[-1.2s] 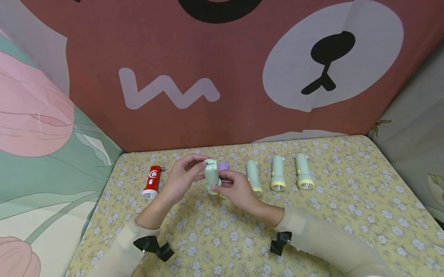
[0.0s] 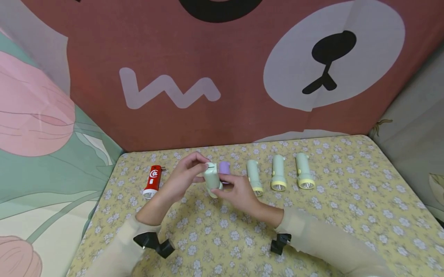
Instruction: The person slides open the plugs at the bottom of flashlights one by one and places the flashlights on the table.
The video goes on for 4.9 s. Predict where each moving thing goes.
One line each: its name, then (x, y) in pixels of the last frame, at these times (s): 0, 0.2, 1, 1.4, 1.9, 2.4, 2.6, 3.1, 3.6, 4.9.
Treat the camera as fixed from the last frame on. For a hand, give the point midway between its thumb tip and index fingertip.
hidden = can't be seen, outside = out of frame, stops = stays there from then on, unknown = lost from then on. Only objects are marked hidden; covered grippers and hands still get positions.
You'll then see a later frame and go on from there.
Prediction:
pale green flashlight with yellow rim: (212, 178) (212, 179) (212, 180) (212, 180) (212, 179) (213, 179) (212, 177) (213, 176) (213, 175) (209, 169)
left hand: (210, 164) (210, 166) (212, 168) (213, 168) (213, 168) (213, 165) (213, 165) (212, 166) (213, 165) (203, 151)

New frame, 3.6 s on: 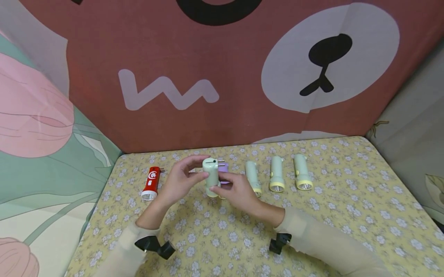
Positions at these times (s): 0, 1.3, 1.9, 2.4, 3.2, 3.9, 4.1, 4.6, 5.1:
pale green flashlight with yellow rim: (212, 176) (207, 169) (207, 166) (206, 162) (190, 165) (181, 170) (180, 173) (177, 178) (176, 180)
left hand: (211, 166) (202, 152) (201, 152) (199, 152) (187, 155) (177, 161) (176, 162) (172, 169) (171, 172)
right hand: (212, 183) (214, 182) (214, 178) (211, 175) (195, 176) (184, 179) (182, 181) (180, 186) (177, 187)

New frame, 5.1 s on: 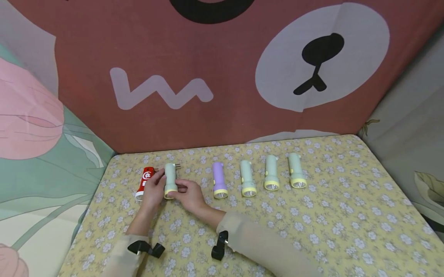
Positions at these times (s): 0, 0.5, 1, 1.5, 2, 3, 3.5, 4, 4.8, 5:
left hand: (165, 172) (167, 172) (167, 172) (166, 171) (167, 171) (164, 167) (169, 166) (185, 165) (208, 166) (210, 166)
right hand: (172, 187) (172, 187) (172, 187) (171, 188) (172, 188) (177, 187) (181, 194) (204, 192) (221, 186) (223, 186)

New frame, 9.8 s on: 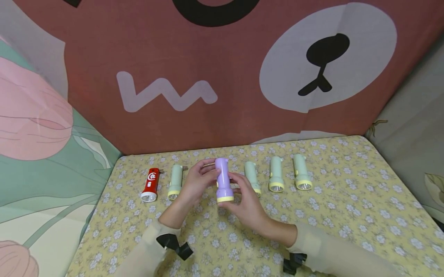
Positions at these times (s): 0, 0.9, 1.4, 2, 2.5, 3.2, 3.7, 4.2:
right hand: (224, 188) (229, 181) stops

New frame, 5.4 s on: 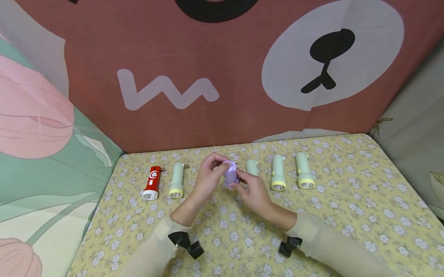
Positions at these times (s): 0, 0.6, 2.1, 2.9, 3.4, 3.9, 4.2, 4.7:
purple flashlight with yellow rim: (231, 175) (231, 175) (231, 174) (230, 173) (230, 172) (228, 167) stops
left hand: (231, 163) (232, 163) (233, 165) (231, 163) (228, 159) (226, 153) stops

